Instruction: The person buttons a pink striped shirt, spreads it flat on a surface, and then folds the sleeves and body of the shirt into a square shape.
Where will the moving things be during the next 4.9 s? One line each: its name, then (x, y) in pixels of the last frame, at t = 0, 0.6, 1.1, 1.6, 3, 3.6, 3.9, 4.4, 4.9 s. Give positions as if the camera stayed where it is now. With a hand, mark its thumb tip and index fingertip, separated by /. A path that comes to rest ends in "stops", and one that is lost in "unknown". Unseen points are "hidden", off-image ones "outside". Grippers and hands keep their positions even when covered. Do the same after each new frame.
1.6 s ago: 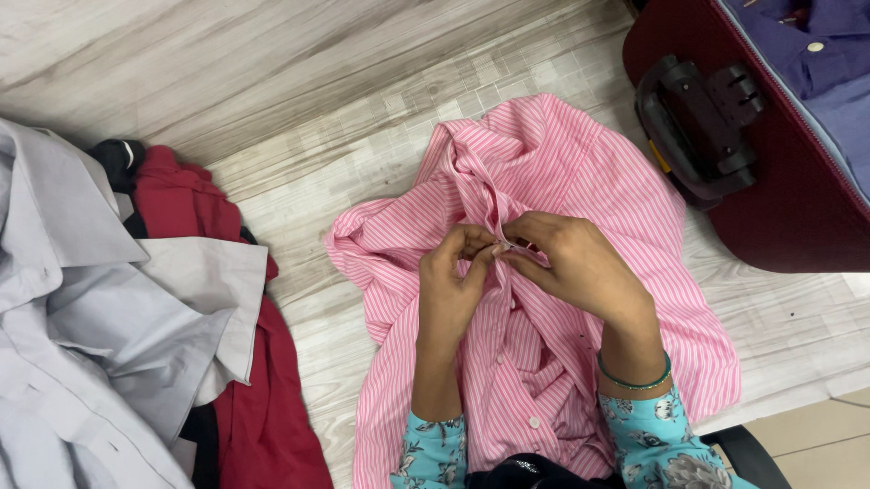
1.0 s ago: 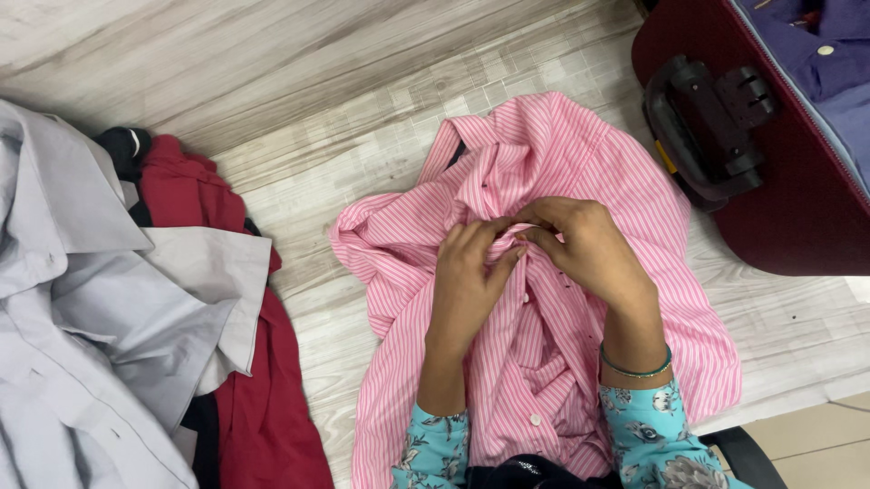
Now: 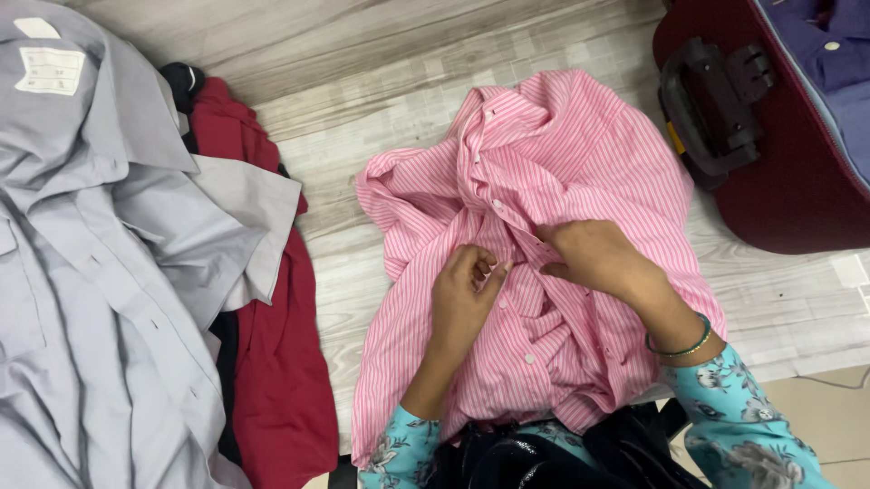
pink striped shirt: (530, 258) (531, 263) (541, 260) (538, 258) (541, 251) (544, 247) (543, 245) (547, 251) (538, 261)
left hand: (507, 266)/(489, 266) (502, 245)/(496, 241) (507, 241)/(498, 236) (510, 241)/(493, 239) (525, 273)/(526, 244) (521, 256)/(505, 238) (520, 257)/(496, 240) (529, 274)/(544, 227) (524, 268)/(526, 249)
right hand: (545, 267)/(548, 242) (559, 244)/(550, 246) (602, 212)/(595, 211) (609, 240)/(599, 239) (548, 259)/(553, 241) (547, 259)/(545, 239) (537, 271)/(540, 247) (549, 263)/(546, 247) (542, 252)/(538, 242)

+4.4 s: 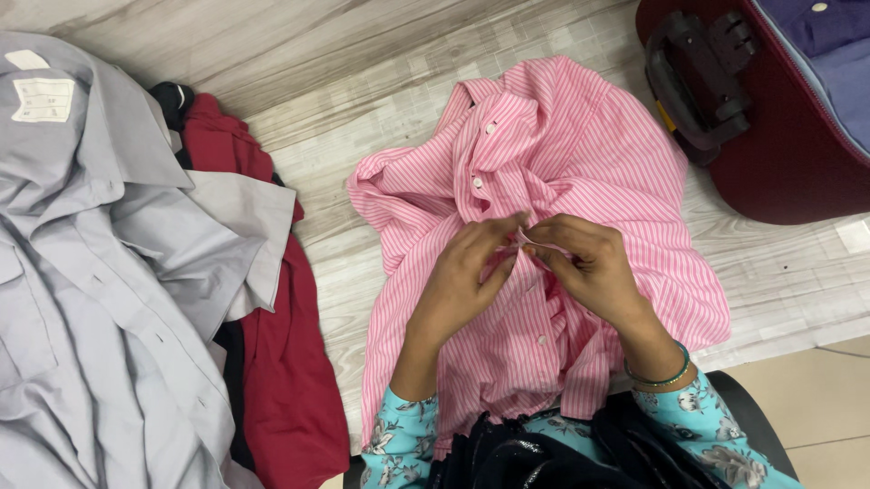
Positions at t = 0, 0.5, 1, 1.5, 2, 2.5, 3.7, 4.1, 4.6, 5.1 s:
pink striped shirt: (530, 238) (524, 248) (519, 234) (494, 200) (481, 201) (484, 199) (492, 183) stops
left hand: (515, 261)/(525, 214) (510, 257)/(512, 238) (455, 256)/(432, 220) (425, 200)/(412, 175) (421, 219)/(415, 210) (461, 212)/(445, 199) (478, 223)/(481, 214) (470, 213)/(465, 205) (465, 211)/(461, 206) (470, 212)/(467, 201)
right hand: (534, 249)/(530, 235) (527, 240)/(523, 230) (539, 240)/(538, 205) (503, 187)/(509, 172) (488, 194)/(489, 188) (494, 191)/(487, 190) (489, 208)/(484, 198) (482, 208)/(480, 200) (481, 215)/(473, 198) (486, 207)/(482, 195)

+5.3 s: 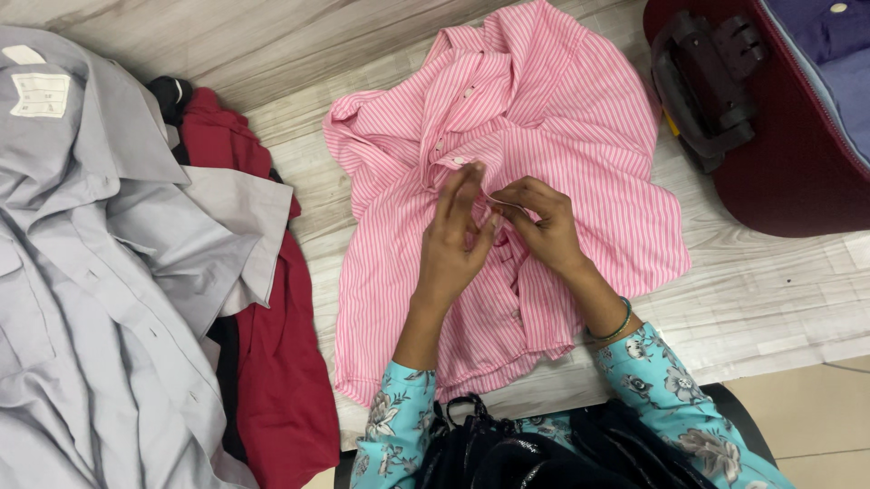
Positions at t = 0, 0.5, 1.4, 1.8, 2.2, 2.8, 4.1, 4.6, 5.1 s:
left hand: (494, 218)/(477, 172) (500, 223)/(493, 199) (470, 234)/(458, 227) (476, 238)/(471, 229) (474, 235)/(469, 232) (477, 235)/(475, 222) (479, 235)/(472, 219) (457, 234)/(457, 227) (456, 235)/(454, 228)
right hand: (504, 209)/(495, 197) (510, 206)/(506, 200) (496, 220)/(489, 202) (506, 216)/(498, 206) (512, 205)/(505, 195) (486, 227)/(487, 214) (479, 234)/(480, 223) (470, 238)/(470, 224) (468, 244)/(468, 226)

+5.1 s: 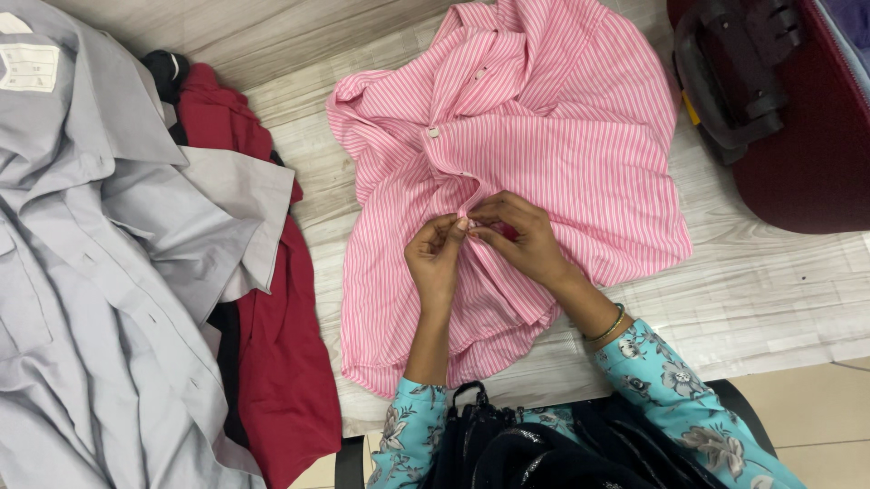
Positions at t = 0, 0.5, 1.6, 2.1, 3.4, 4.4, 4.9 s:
pink striped shirt: (500, 179) (501, 178) (500, 178) (500, 170) (517, 152) (501, 254) (512, 254)
left hand: (460, 223)/(458, 217) (463, 221)/(458, 211) (468, 222)/(441, 211) (462, 225)/(442, 209) (206, 51)/(171, 20) (405, 165)/(400, 145) (334, 184)/(342, 141)
right hand: (473, 233)/(473, 214) (472, 235)/(479, 219) (473, 232)/(477, 215) (486, 209)/(479, 195) outside (615, 194)/(614, 169) (732, 176)/(747, 168)

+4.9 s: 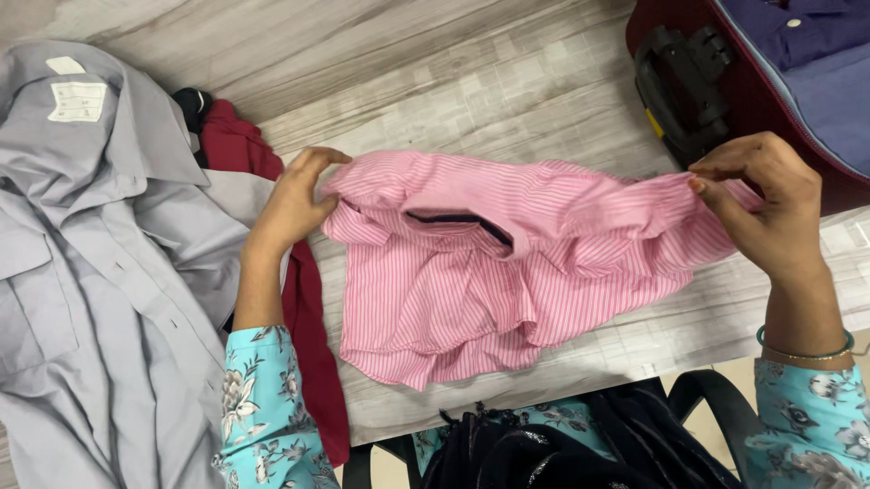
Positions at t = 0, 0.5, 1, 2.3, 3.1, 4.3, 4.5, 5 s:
pink striped shirt: (503, 258) (495, 266) (493, 262) (509, 251) (508, 258) (720, 111) (719, 112) (469, 204)
left hand: (339, 199)/(347, 160) (379, 211)/(398, 186) (397, 216)/(394, 186) (373, 122)/(368, 120) (389, 144)/(384, 141) outside outside (159, 71)/(159, 25)
right hand: (693, 182)/(704, 174) (572, 241)/(567, 221) (610, 204)/(608, 195) (638, 205)/(655, 159) (642, 158)/(648, 164) outside/(869, 38) (676, 129)/(669, 132) (344, 440)/(311, 408)

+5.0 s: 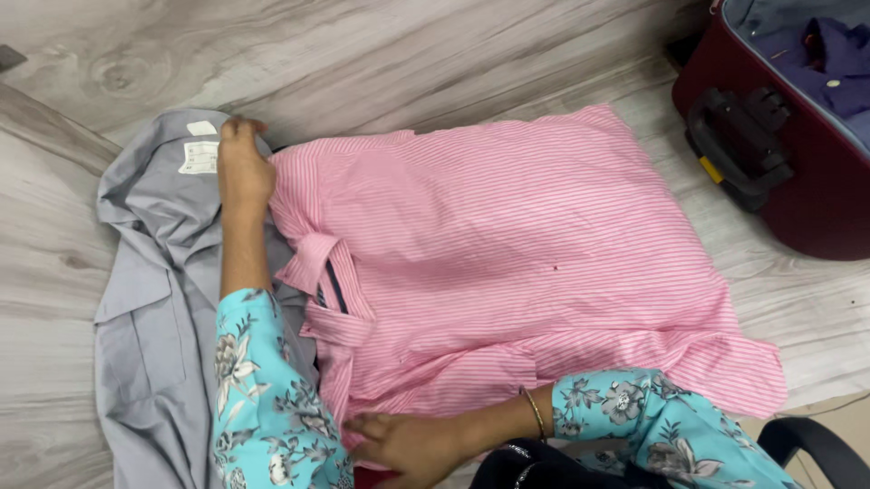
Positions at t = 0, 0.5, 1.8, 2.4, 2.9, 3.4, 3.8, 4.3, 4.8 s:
pink striped shirt: (503, 265) (508, 303) (533, 287) (531, 304) (522, 292) (521, 257) (519, 244) (515, 247) (532, 246)
left hand: (251, 155)/(258, 122) (540, 250)/(523, 214) (519, 289)/(501, 253) (522, 305)/(507, 271) (490, 236)/(488, 210) (455, 188)/(426, 166) (454, 185)/(424, 165) (446, 174)/(423, 162) (586, 351)/(612, 316)
right hand: outside/(347, 459) (569, 247)/(565, 227) (584, 280)/(591, 236) (639, 231)/(624, 207) (570, 210)/(586, 170) (573, 165)/(592, 131) (568, 151)/(582, 118) (710, 283)/(713, 254) (716, 260)/(702, 246)

